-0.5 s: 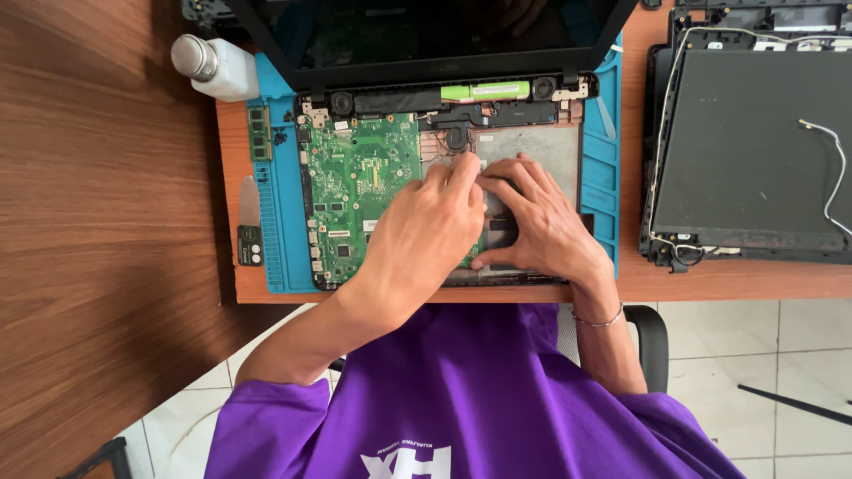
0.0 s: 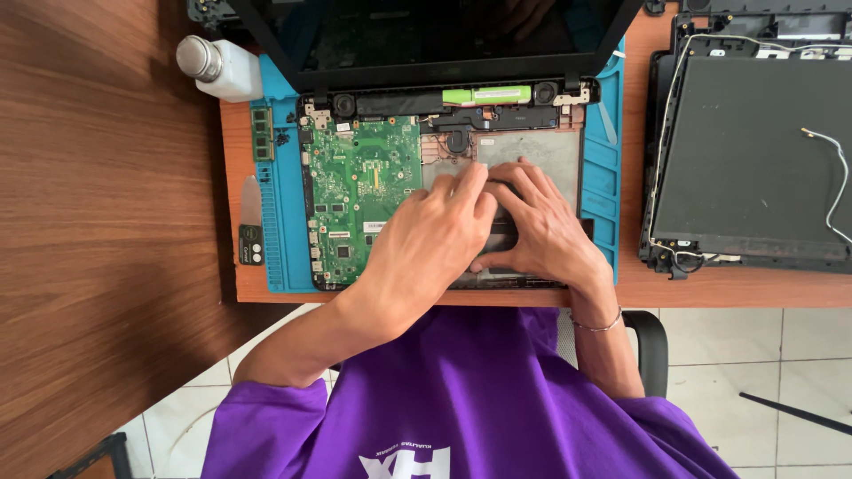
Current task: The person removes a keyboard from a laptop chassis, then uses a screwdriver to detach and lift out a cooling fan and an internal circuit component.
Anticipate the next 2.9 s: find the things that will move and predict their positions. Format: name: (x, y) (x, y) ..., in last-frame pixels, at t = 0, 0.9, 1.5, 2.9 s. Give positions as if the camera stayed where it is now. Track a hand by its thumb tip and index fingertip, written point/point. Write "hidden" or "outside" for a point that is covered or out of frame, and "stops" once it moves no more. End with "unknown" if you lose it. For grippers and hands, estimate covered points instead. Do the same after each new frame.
yellow-green precision screwdriver: hidden (437, 203) (433, 212) (434, 222)
left hand: (455, 220)/(461, 199) (435, 215)/(425, 204) (428, 220)/(419, 209) (429, 226)/(424, 218)
right hand: (471, 267)/(481, 184) (473, 255)/(476, 182) (485, 221)/(483, 205) (491, 218)/(496, 206)

